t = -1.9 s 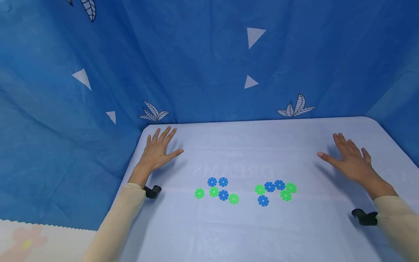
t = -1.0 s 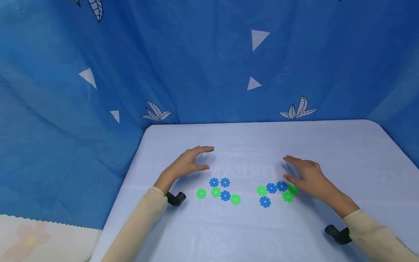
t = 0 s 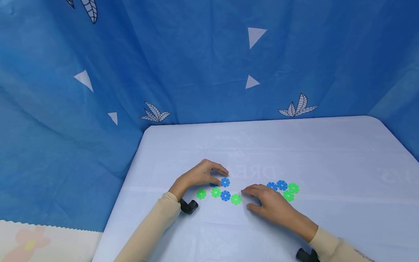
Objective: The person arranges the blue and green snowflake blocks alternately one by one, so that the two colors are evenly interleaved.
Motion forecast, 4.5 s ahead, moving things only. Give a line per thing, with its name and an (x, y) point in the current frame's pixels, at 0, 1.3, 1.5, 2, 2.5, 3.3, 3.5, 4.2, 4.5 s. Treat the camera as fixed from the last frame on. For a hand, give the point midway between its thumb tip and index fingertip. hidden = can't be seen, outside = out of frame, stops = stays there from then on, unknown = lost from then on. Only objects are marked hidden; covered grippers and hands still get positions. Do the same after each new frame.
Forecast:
blue snowflake block: (225, 182) (225, 182) (225, 182) (226, 181) (224, 173) (207, 157) stops
left hand: (225, 181) (227, 184) (227, 183) (227, 181) (225, 172) (206, 156) stops
right hand: (245, 201) (233, 204) (234, 203) (232, 205) (232, 205) (232, 205) (232, 204) (233, 205) (233, 201)

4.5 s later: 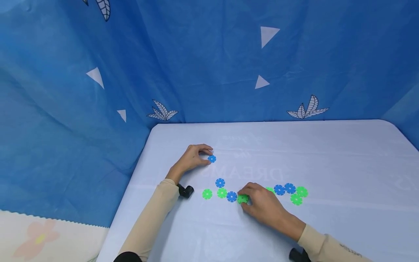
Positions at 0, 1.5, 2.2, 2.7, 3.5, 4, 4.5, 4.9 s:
green snowflake block: (243, 199) (221, 160) stops
right hand: (241, 202) (220, 161) (219, 160) (218, 161) (219, 161) (219, 161) (226, 173) (233, 197)

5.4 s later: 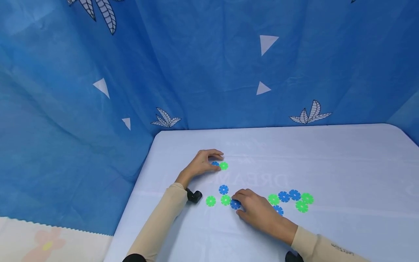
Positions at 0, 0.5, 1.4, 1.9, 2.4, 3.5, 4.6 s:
blue snowflake block: (235, 205) (235, 206) (236, 206) (238, 187) (235, 171) (233, 167) (231, 167)
right hand: (235, 207) (234, 208) (234, 209) (236, 188) (233, 173) (231, 169) (226, 171)

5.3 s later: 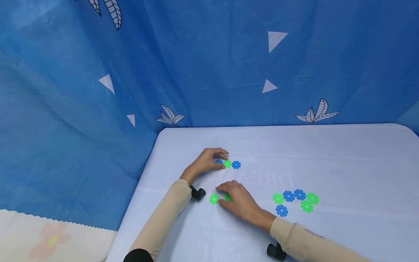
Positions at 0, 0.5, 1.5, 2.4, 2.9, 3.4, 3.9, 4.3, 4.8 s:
green snowflake block: (214, 199) (214, 200) (215, 205) (235, 189) (245, 169) (247, 165) stops
left hand: (227, 162) (227, 162) (228, 162) (238, 163) stops
right hand: (216, 197) (213, 203) (215, 208) (235, 191) (246, 172) (248, 168) stops

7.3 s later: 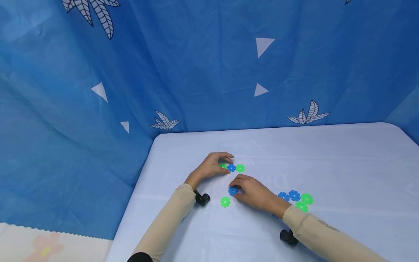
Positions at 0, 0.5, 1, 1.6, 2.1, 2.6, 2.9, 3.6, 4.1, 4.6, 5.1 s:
blue snowflake block: (233, 191) (243, 184) (249, 170) stops
green snowflake block: (225, 202) (225, 202) (225, 202) (225, 202) (225, 202) (225, 202) (225, 202) (225, 203) (227, 205) (238, 207) (257, 189)
left hand: (232, 166) (232, 166) (232, 166) (232, 166) (232, 166) (232, 166) (232, 166) (232, 167) (235, 166) (248, 166) (251, 167)
right hand: (232, 193) (241, 186) (250, 171) (249, 169) (250, 169) (229, 195) (225, 201) (223, 207) (226, 209) (237, 210) (256, 192)

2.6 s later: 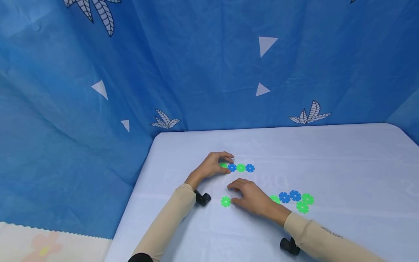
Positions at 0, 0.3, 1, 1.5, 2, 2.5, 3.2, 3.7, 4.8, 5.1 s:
green snowflake block: (226, 202) (226, 202) (226, 203) (228, 205) (239, 207) (258, 189) (261, 168) stops
left hand: (233, 166) (233, 166) (233, 166) (236, 166) (249, 166) stops
right hand: (230, 195) (226, 201) (224, 207) (227, 209) (238, 210) (257, 192) (261, 170) stops

